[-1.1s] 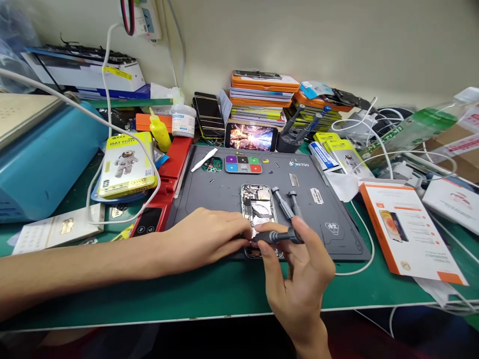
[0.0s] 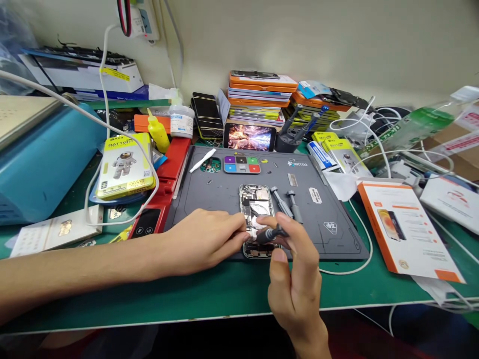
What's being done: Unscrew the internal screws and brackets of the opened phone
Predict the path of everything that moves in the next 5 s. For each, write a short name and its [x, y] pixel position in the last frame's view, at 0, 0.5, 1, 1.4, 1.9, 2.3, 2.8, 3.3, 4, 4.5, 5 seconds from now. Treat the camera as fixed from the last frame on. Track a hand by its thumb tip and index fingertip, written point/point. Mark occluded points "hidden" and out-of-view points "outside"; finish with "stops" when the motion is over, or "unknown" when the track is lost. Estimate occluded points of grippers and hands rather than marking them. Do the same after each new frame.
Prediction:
gray precision screwdriver: [271, 233] [283, 231] [304, 237] [304, 237] [304, 237] [305, 236] [306, 235] [307, 234] [298, 231] [297, 229] [295, 229]
left hand: [245, 232]/[234, 239] [246, 236]/[242, 236] [247, 237]/[243, 238] [250, 241]/[240, 243] [246, 240]/[241, 243] [250, 240]/[242, 240] [206, 195]/[201, 198] [205, 193]/[202, 197] [204, 191]/[202, 196] [207, 187]/[203, 195] [205, 191]/[202, 195]
right hand: [270, 246]/[285, 213] [270, 240]/[308, 212] [284, 243]/[342, 223] [287, 242]/[339, 223] [289, 241]/[338, 217] [295, 241]/[339, 217] [296, 240]/[337, 216] [296, 239]/[337, 215] [288, 238]/[324, 211] [287, 237]/[322, 208] [284, 236]/[319, 208]

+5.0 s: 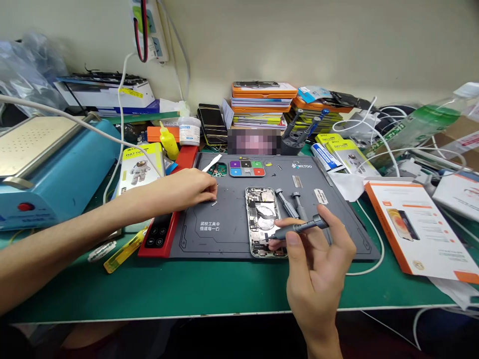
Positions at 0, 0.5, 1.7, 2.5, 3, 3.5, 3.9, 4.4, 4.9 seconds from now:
gray precision screwdriver: [298, 227] [297, 227] [262, 221] [300, 231] [307, 229] [314, 229] stops
left hand: [212, 194]/[209, 199] [216, 188]/[211, 192] [245, 227]/[242, 225] [252, 231]/[247, 229] [225, 199]/[222, 202] [236, 199]/[234, 200] [253, 230]/[255, 233] stops
right hand: [288, 235]/[319, 206] [281, 236]/[314, 209] [268, 235]/[271, 201] [282, 237]/[325, 210] [293, 236]/[332, 210] [302, 235]/[344, 208] [303, 235]/[338, 207] stops

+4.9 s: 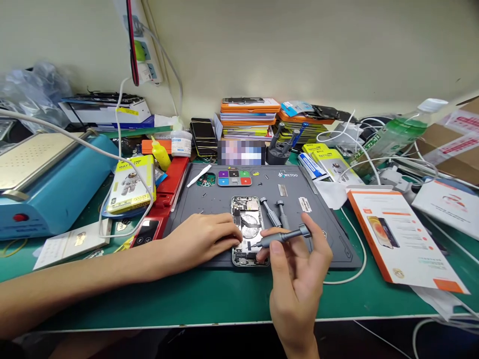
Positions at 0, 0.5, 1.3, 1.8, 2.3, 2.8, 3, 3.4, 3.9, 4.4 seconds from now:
right hand: [276, 244]/[302, 214] [273, 241]/[300, 213] [273, 240]/[299, 214] [272, 242]/[300, 213] [272, 241]/[299, 214] [274, 240]/[300, 214] [274, 238]/[300, 213] [276, 240]/[301, 214] [277, 238]/[301, 214] [280, 234]/[299, 213]

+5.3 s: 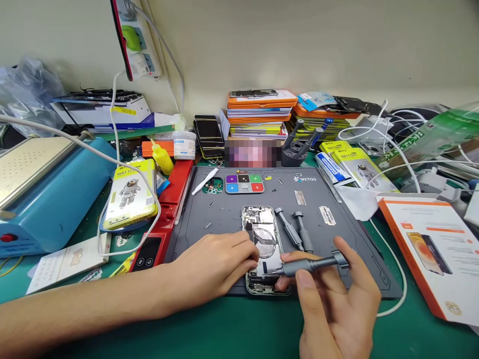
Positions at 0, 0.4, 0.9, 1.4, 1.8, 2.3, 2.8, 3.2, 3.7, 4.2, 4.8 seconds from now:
gray precision screwdriver: [310, 264] [307, 264] [307, 263] [320, 268] [332, 239] [292, 237] stops
gray precision screwdriver: [290, 228] [290, 228] [290, 228] [290, 228] [290, 228] [285, 228] [300, 278] [285, 266] [263, 277] [273, 271] [283, 272]
left hand: [254, 261]/[253, 263] [254, 258]/[253, 262] [254, 260]/[252, 262] [255, 264]/[254, 262] [250, 267]/[255, 265] [242, 257]/[242, 260] [244, 247]/[222, 268] [245, 259]/[217, 275] [247, 262]/[222, 279] [246, 265]/[225, 275] [250, 276]/[253, 271]
right hand: [304, 267]/[334, 239] [301, 269]/[331, 239] [299, 269]/[330, 239] [314, 271]/[349, 241] [330, 239]/[330, 222] [283, 224]/[289, 230] [275, 275]/[337, 261] [267, 269]/[294, 245] [258, 280]/[266, 263] [274, 286]/[281, 259] [269, 275]/[290, 251]

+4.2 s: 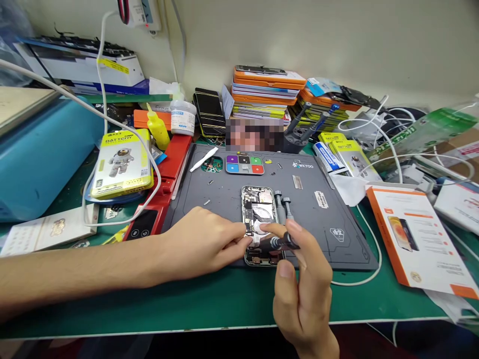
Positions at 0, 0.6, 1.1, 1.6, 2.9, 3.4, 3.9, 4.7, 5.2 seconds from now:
gray precision screwdriver: [278, 241] [287, 243] [293, 249] [313, 246] [312, 248] [309, 249] [306, 247] [317, 249] [326, 247]
small square metal phone part: hidden hidden hidden hidden [259, 213] [190, 199] [194, 195] stops
left hand: [247, 239]/[225, 249] [251, 249]/[253, 246] [249, 247]/[249, 249] [250, 228]/[242, 235] [252, 203]/[250, 207] [191, 188]/[190, 193] [195, 183]/[198, 186] [192, 178]/[198, 177] [215, 199]/[212, 201]
right hand: [275, 257]/[293, 227] [270, 247]/[299, 221] [278, 251]/[306, 223] [294, 251]/[345, 225] [306, 255]/[342, 224] [299, 254]/[330, 221] [297, 253]/[324, 220] [307, 253]/[343, 223] [324, 250]/[356, 221]

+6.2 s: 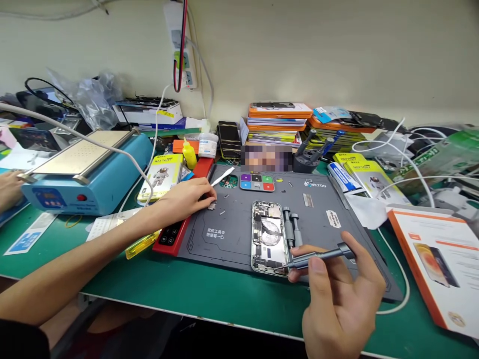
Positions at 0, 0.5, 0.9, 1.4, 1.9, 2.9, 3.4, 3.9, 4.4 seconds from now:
gray precision screwdriver: [318, 257] [316, 257] [295, 253] [293, 250] [294, 252] [262, 246] [263, 242] [269, 246] [279, 240]
left hand: [215, 197]/[213, 201] [233, 221]/[234, 218] [257, 242]/[254, 242] [254, 248]/[254, 250] [254, 248]/[253, 250] [252, 244]/[250, 250] [251, 245]/[250, 249] [253, 245]/[254, 248] [251, 249]/[252, 252]
right hand: [313, 256]/[340, 232] [310, 258]/[340, 233] [284, 260]/[312, 233] [282, 259]/[306, 233] [283, 258]/[310, 232] [255, 255]/[269, 226] [256, 251]/[268, 224] [264, 259]/[284, 228] [269, 254]/[294, 222]

